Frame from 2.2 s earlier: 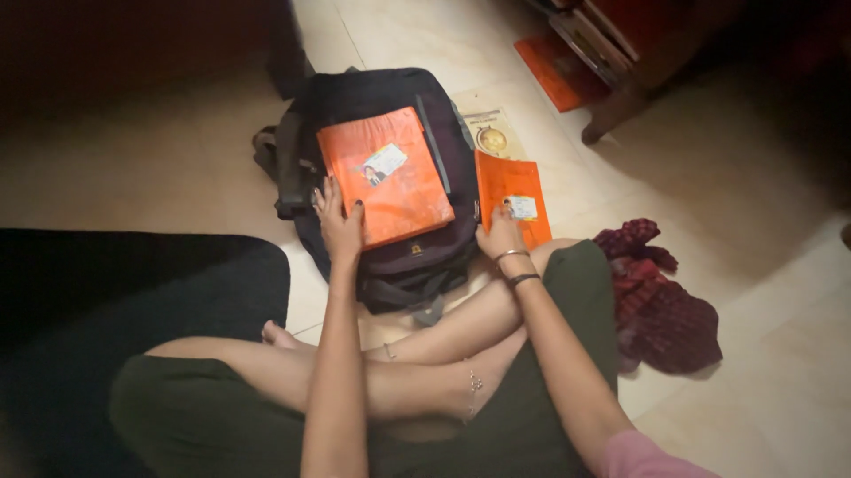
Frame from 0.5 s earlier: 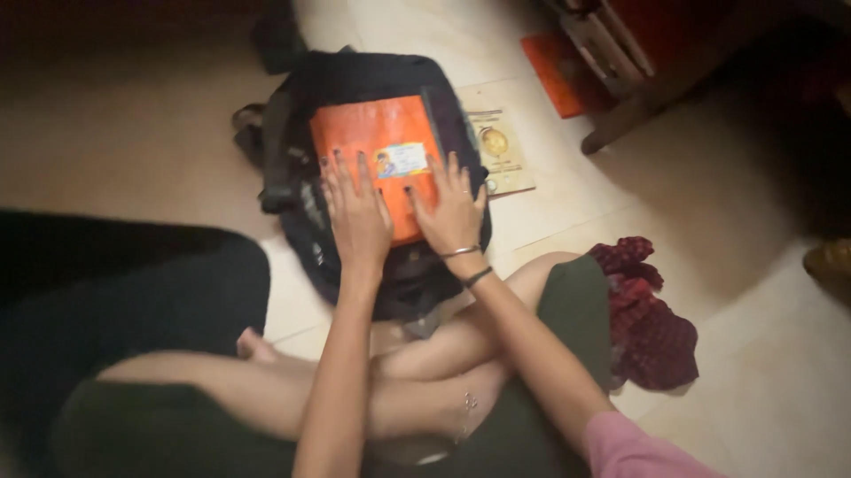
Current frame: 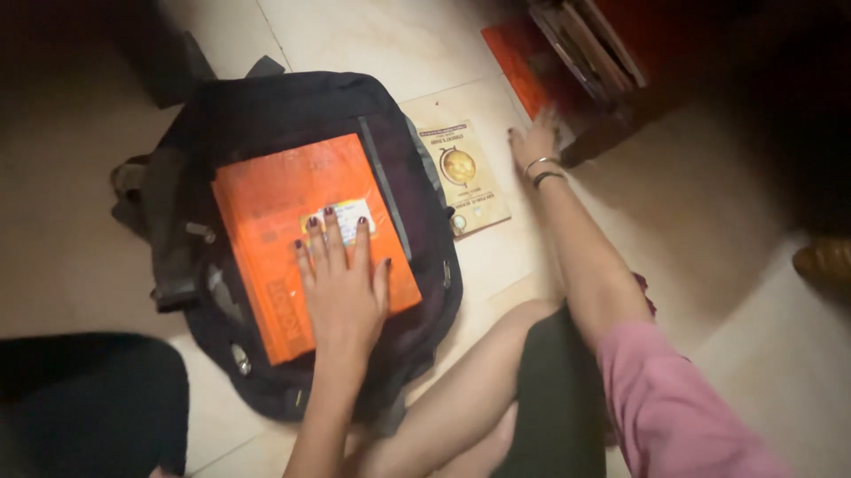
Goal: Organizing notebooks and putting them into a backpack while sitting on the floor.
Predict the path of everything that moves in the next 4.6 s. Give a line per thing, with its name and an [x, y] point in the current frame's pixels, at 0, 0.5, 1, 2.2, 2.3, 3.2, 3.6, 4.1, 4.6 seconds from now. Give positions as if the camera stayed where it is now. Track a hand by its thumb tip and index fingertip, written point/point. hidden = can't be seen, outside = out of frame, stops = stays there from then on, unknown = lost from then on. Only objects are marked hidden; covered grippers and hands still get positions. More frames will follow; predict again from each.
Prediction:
orange notebook with blue cartoon label: [319, 246] [319, 246] [319, 246] [319, 246] [319, 246] [404, 274] [478, 233] [568, 239] [582, 234]
orange notebook with yellow-green cartoon label: [529, 69] [536, 74] [518, 112] [509, 215] [523, 218] [506, 211] stops
left hand: [387, 263]/[359, 221] [389, 264]/[361, 226] [394, 279]/[366, 240] [348, 293]/[293, 277] [362, 302]/[277, 286] [391, 284]/[335, 283] [463, 254]/[425, 215] [517, 236]/[513, 207] [429, 307]/[435, 286]
right hand: [507, 133]/[547, 102] [527, 117]/[534, 118] [544, 107]/[549, 110] [546, 231]/[549, 220] [555, 231]/[555, 226] [463, 279]/[455, 267] [513, 245]/[501, 228] [543, 247]/[557, 246] [586, 237]/[596, 240]

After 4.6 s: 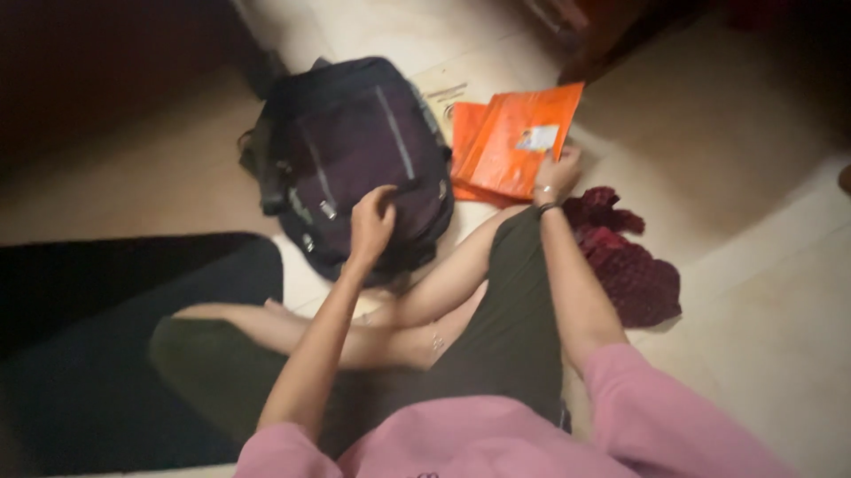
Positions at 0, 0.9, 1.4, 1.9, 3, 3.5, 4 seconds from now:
orange notebook with blue cartoon label: [529, 139] [468, 179] [517, 174] [515, 179] [436, 228] [392, 201] [388, 193]
black and purple backpack: [356, 166] [356, 166] [361, 181] [353, 191] [351, 189] [345, 179] [339, 177]
left hand: [387, 200]/[391, 185] [383, 174]/[389, 169] [372, 194]/[365, 186] [334, 150]/[327, 138] [321, 144]/[320, 135] [334, 154]/[336, 141] [345, 164]/[347, 149]
right hand: [550, 148]/[560, 150] [514, 200]/[507, 185] [549, 203]/[538, 196] [548, 206]/[536, 197] [487, 238]/[476, 224] [404, 216]/[406, 197] [345, 219]/[347, 210]

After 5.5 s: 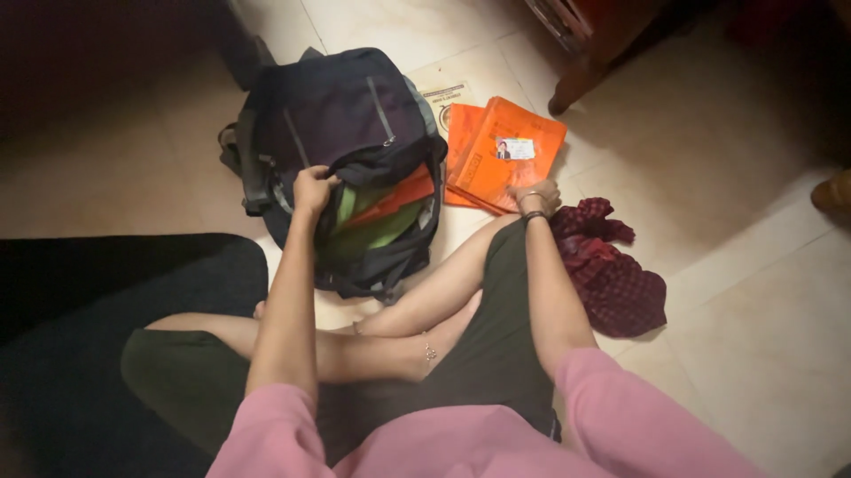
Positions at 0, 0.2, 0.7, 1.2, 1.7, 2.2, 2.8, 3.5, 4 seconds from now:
orange notebook with photo label: [508, 155] [518, 153] [433, 306] outside [462, 276] [489, 265] [485, 269] [400, 268] [392, 232]
black and purple backpack: [346, 166] [349, 171] [346, 208] [346, 208] [335, 201] [341, 205] [341, 203] [339, 214] [344, 206]
left hand: [338, 177]/[332, 170] [342, 182]/[335, 174] [393, 216]/[394, 198] [363, 262]/[366, 243] [395, 275]/[383, 239] [343, 186]/[352, 159] [385, 258]/[377, 253] [358, 209]/[352, 196] [359, 222]/[356, 210]
right hand: [511, 184]/[536, 188] [533, 167]/[549, 172] [452, 235]/[476, 206] [480, 299]/[469, 276] [518, 261]/[506, 249] [540, 260]/[520, 244] [538, 262]/[517, 251] [437, 242]/[432, 226] [398, 211]/[406, 204]

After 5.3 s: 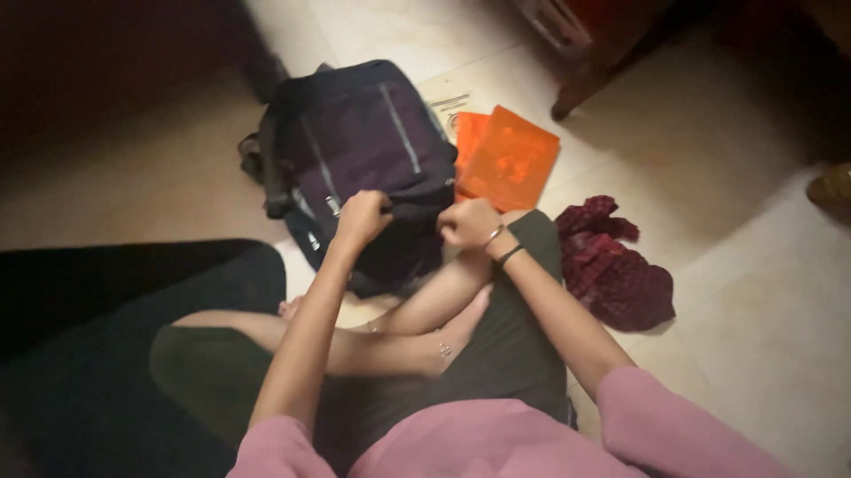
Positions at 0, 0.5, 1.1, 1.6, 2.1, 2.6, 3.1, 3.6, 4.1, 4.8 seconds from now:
plain orange notebook: [509, 161] [512, 152] [519, 118] [411, 153] [416, 157] [427, 177] [413, 178] [497, 244] [422, 211] [404, 186]
left hand: [389, 216]/[387, 204] [389, 219]/[386, 206] [392, 219]/[389, 208] [393, 211]/[391, 198] [396, 204]/[386, 196] [399, 210]/[389, 194] [400, 222]/[394, 200] [367, 187]/[368, 174] [361, 174]/[369, 162] [359, 179]/[371, 160]
right hand: [446, 223]/[440, 223] [504, 183]/[524, 187] [528, 151]/[536, 156] [411, 187]/[424, 171] [426, 189]/[450, 161] [472, 196]/[489, 173] [464, 187]/[462, 179] [561, 254]/[544, 227] [435, 233]/[439, 212] [357, 197]/[363, 198]

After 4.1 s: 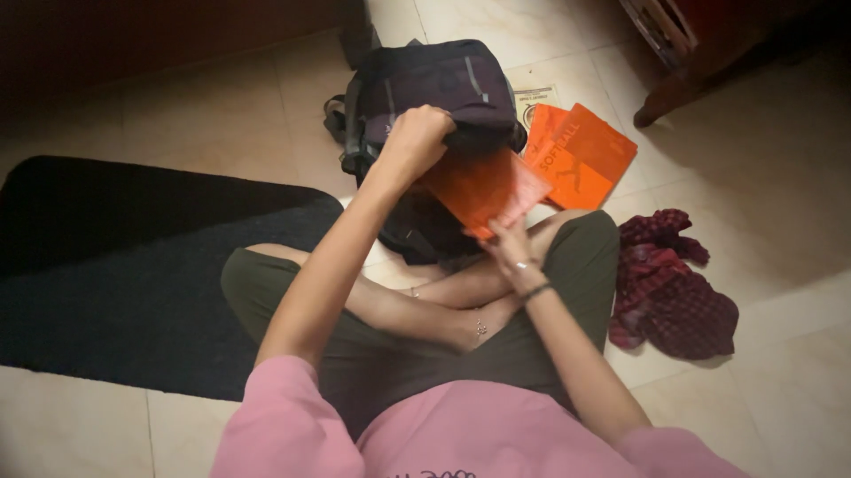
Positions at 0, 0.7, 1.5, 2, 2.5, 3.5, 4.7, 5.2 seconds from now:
plain orange notebook: [487, 189] [468, 168] hidden hidden hidden hidden hidden hidden
orange softball notebook: [585, 158] [585, 158] [567, 151] [573, 151] [578, 122] [447, 100] [539, 184] [494, 190]
black and purple backpack: [432, 146] [427, 128] [417, 139] [418, 138] [418, 142] [427, 144] [427, 137] [440, 141]
left hand: [436, 141]/[446, 131] [433, 146]/[448, 129] [419, 157]/[424, 146] [417, 159]/[423, 147] [418, 158]/[421, 146] [425, 166]/[430, 152] [431, 139]/[433, 124] [447, 139]/[457, 119]
right hand: [490, 216]/[498, 196] [417, 169]/[422, 171] [561, 173]/[582, 168] [563, 189]/[583, 195] [583, 156]/[584, 151] [485, 117]/[513, 111] [587, 213]/[576, 194] [505, 214]/[506, 201]

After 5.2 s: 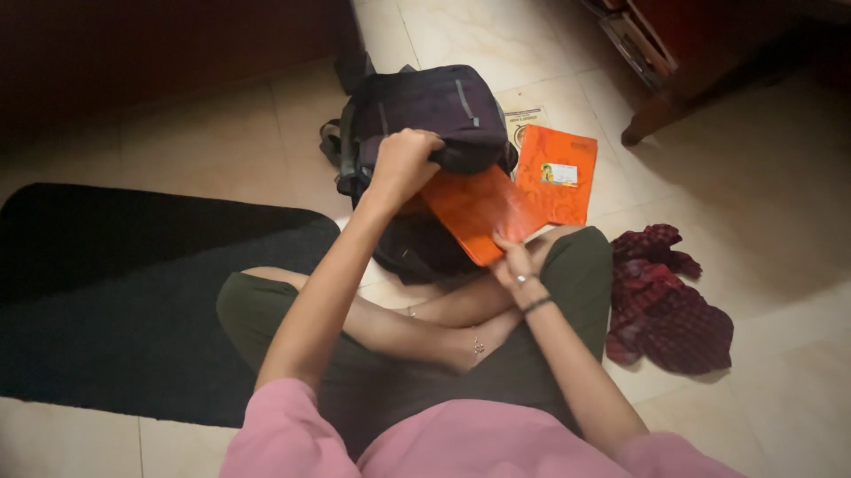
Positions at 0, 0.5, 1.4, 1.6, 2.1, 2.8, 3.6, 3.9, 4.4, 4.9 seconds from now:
orange softball notebook: [481, 210] [465, 189] hidden hidden hidden hidden hidden hidden hidden hidden
orange notebook with yellow-green cartoon label: [556, 175] [556, 175] [543, 165] [546, 162] [544, 158] [492, 120] [461, 124] [520, 118] [595, 190] [472, 201]
black and purple backpack: [425, 166] [432, 159] [410, 158] [412, 154] [412, 153] [409, 164] [418, 169] [411, 170] [415, 168] [420, 156]
left hand: [433, 163]/[442, 144] [435, 168]/[442, 153] [405, 176]/[410, 168] [405, 176]/[410, 167] [405, 175]/[411, 167] [413, 188]/[414, 176] [417, 191]/[419, 180] [413, 192]/[415, 178] [413, 158]/[416, 138] [420, 147]/[430, 129]
right hand: [495, 232]/[495, 219] [453, 199]/[469, 191] [541, 195]/[579, 188] [535, 195]/[580, 191] [555, 175]/[567, 183] [468, 150]/[459, 147] [504, 126]/[510, 133] [561, 136]/[558, 120] [626, 230]/[616, 217] [502, 222]/[495, 216]

